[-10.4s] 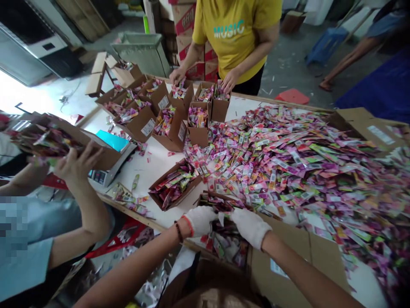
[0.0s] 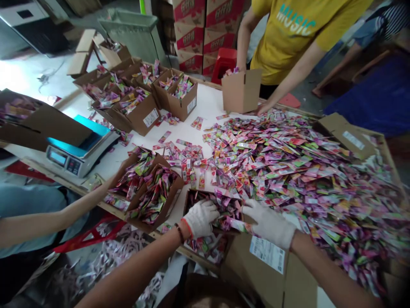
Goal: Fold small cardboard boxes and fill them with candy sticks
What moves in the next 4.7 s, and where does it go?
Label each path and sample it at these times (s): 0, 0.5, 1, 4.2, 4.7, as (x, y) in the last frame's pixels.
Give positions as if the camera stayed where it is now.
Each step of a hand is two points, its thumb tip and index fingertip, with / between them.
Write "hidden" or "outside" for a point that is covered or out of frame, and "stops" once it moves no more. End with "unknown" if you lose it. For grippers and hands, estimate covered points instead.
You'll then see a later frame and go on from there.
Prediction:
small brown cardboard box: (218, 216) (219, 217) (213, 210) (166, 236) (166, 236)
small brown cardboard box: (269, 267) (269, 267) (269, 267) outside outside
left hand: (213, 224)/(219, 219) (215, 210)/(217, 205) (187, 205)/(190, 206) outside/(311, 280) outside/(276, 304)
right hand: (251, 220)/(240, 214) (227, 218)/(226, 223) (233, 192)/(232, 186) outside (373, 302)/(347, 265)

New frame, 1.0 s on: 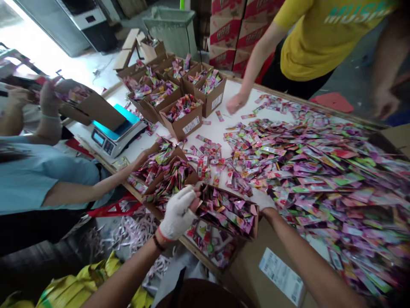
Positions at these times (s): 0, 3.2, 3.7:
small brown cardboard box: (225, 212) (176, 227) (176, 227)
small brown cardboard box: (275, 274) outside outside
left hand: (199, 202)/(202, 202) outside outside
right hand: (250, 198)/(249, 192) outside outside

